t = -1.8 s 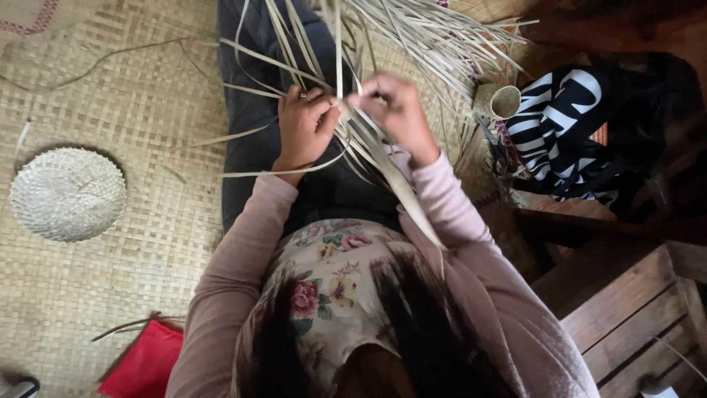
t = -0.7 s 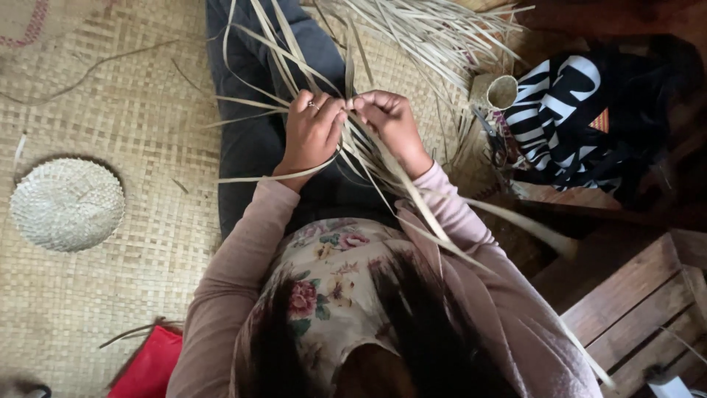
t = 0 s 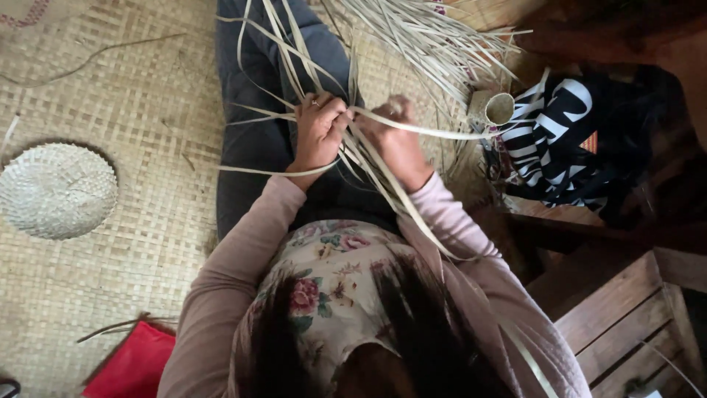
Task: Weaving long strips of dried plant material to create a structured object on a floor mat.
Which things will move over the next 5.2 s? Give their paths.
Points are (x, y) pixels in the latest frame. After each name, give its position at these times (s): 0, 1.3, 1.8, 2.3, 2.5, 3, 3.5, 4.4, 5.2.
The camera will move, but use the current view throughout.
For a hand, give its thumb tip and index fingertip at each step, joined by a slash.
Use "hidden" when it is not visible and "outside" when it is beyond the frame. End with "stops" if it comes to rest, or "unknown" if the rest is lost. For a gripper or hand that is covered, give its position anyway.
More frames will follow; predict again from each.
partly woven palm-strip piece: (349, 115) (336, 122) (332, 124) (334, 118) (335, 120) (326, 118) (327, 121) stops
left hand: (352, 112)/(345, 118) (346, 123)/(330, 117) (325, 120)/(320, 120) (321, 116)/(315, 119) (325, 117)/(318, 120) (315, 120)/(318, 118) (318, 126)/(319, 120) (325, 127)/(327, 126) (330, 133)/(325, 133)
right hand: (361, 124)/(358, 121) (332, 135)/(332, 124) (334, 126)/(323, 123) (446, 180)/(455, 184) (459, 144)/(462, 146) (328, 125)/(320, 115) (327, 128)/(320, 124) (333, 143)/(332, 139) (319, 123)/(322, 112)

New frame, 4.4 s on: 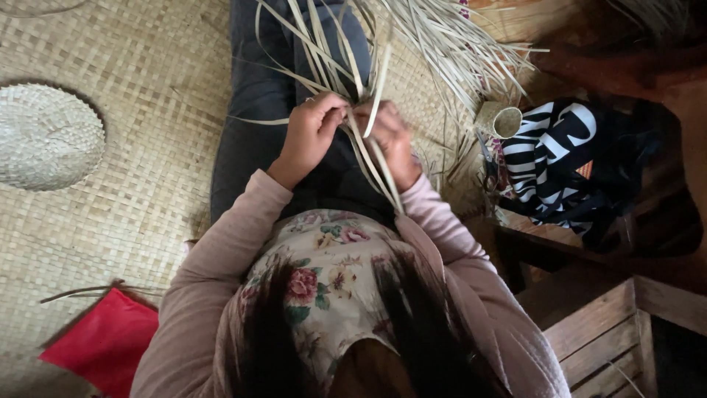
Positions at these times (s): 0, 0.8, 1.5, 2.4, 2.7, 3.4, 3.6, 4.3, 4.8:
partly woven palm-strip piece: (350, 112) (348, 107) (350, 108) (351, 104) (350, 103) (353, 100) (359, 102) (342, 100) (342, 100)
left hand: (345, 110)/(347, 110) (347, 117)/(342, 117) (340, 107)/(341, 103) (335, 103)/(338, 104) (334, 102)/(339, 110) (343, 99)/(345, 94) (354, 107)/(352, 105) (232, 7)/outside (231, 75)/(222, 53)
right hand: (354, 129)/(350, 124) (342, 105)/(346, 95) (340, 131)/(368, 123) (346, 143)/(334, 138) (360, 148)/(360, 116) (479, 105)/(486, 109) (346, 145)/(370, 83) (432, 114)/(407, 98) (448, 123)/(457, 115)

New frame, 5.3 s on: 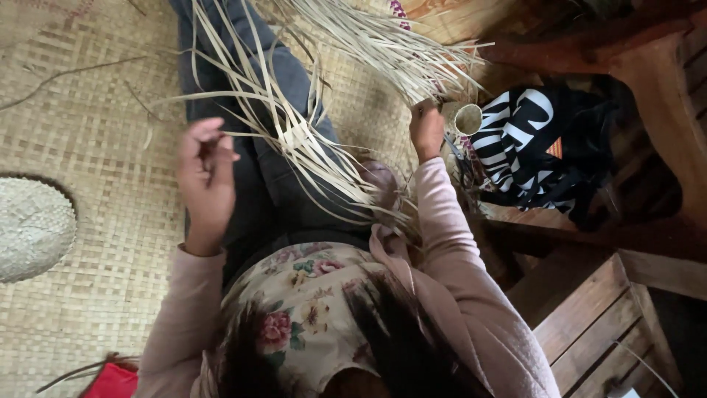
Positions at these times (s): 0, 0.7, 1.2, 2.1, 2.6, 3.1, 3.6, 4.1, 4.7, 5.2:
single long dried palm strip: hidden (380, 80) (386, 81) (399, 83) (492, 58) (358, 154) (381, 120) (364, 130) (348, 136) (307, 92)
left hand: (225, 137)/(217, 120) (249, 145)/(257, 139) (241, 147)/(250, 140) (262, 151)/(271, 146) (269, 157)/(280, 151) (335, 172)/(340, 161) (279, 155)/(292, 128) (215, 142)/(239, 130) (154, 155)/(161, 144) (62, 130)/(57, 111)
right hand: (416, 106)/(415, 111) (388, 115)/(391, 111) (371, 90)/(380, 86) (413, 62)/(409, 51) (520, 96)/(521, 86) (358, 177)/(368, 131) (426, 138)/(429, 142) (449, 106)/(443, 110) (486, 102)/(482, 115) (475, 89)/(472, 92)

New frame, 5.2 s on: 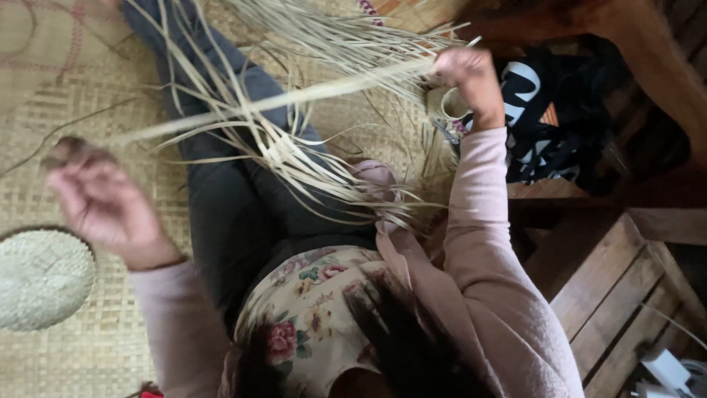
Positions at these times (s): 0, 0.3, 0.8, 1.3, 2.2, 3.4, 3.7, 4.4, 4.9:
single long dried palm strip: (271, 103) (282, 70) (288, 140) (281, 151) hidden hidden hidden hidden hidden
left hand: (52, 181)/(44, 164) (253, 134)/(256, 123) (286, 170)/(293, 160) (273, 163)/(267, 156) (255, 154)/(241, 144) (276, 161)/(269, 164) (261, 156)/(257, 161) (271, 158)/(267, 158) (271, 156)/(267, 163)
right hand: (438, 67)/(435, 72) (387, 53)/(408, 21) (293, 154)/(294, 171) (285, 149)/(285, 151) (266, 141)/(268, 134) (233, 68)/(239, 67) (238, 72)/(238, 70) (276, 152)/(271, 145) (278, 163)/(264, 155)

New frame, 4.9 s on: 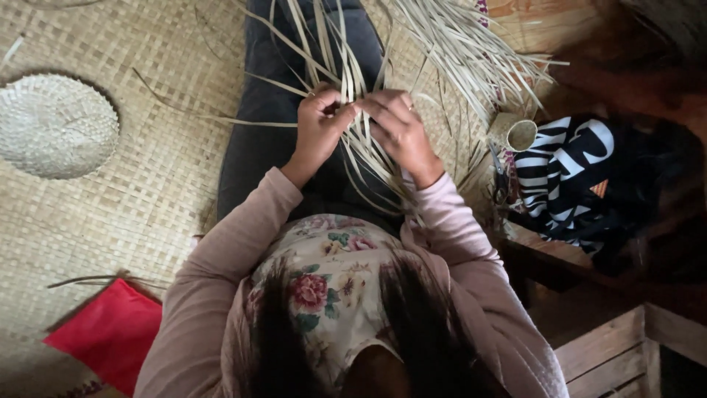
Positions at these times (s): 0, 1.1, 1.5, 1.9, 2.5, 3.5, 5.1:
left hand: (356, 107)/(348, 111) (361, 124)/(352, 125) (350, 110)/(343, 115) (353, 108)/(340, 120) (356, 123)/(356, 114) (358, 111)/(355, 107) (304, 70)/(300, 63)
right hand: (362, 117)/(356, 102) (364, 104)/(363, 102) (361, 132)/(356, 131) (365, 138)/(357, 131) (369, 95)/(364, 87) (361, 141)/(361, 134) (356, 119)/(375, 124)

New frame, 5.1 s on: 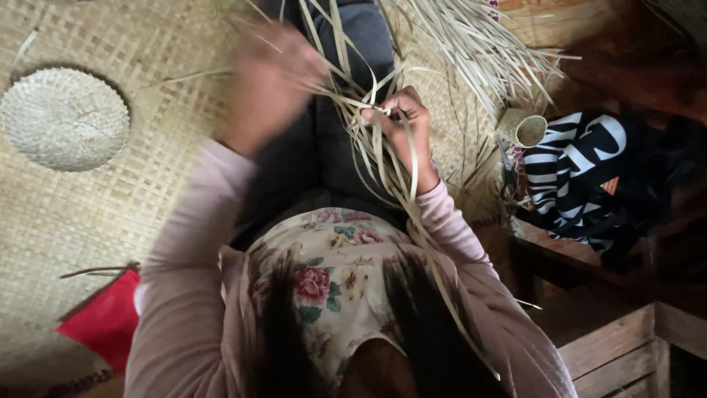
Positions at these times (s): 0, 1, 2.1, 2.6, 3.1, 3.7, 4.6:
partly woven palm-strip piece: (369, 113) (357, 115) (357, 111) (353, 116) (365, 116) (363, 118) (367, 113)
left hand: (315, 61)/(311, 55) (349, 109)/(344, 107) (351, 115)/(352, 113) (349, 114)/(348, 112) (361, 119)/(354, 115) (356, 118)/(353, 112) (364, 107)/(352, 112)
right hand: (366, 112)/(384, 118) outside (350, 113)/(354, 101) (357, 131)/(346, 128) (365, 99)/(360, 79) (370, 109)/(389, 81) (503, 97)/(496, 96)

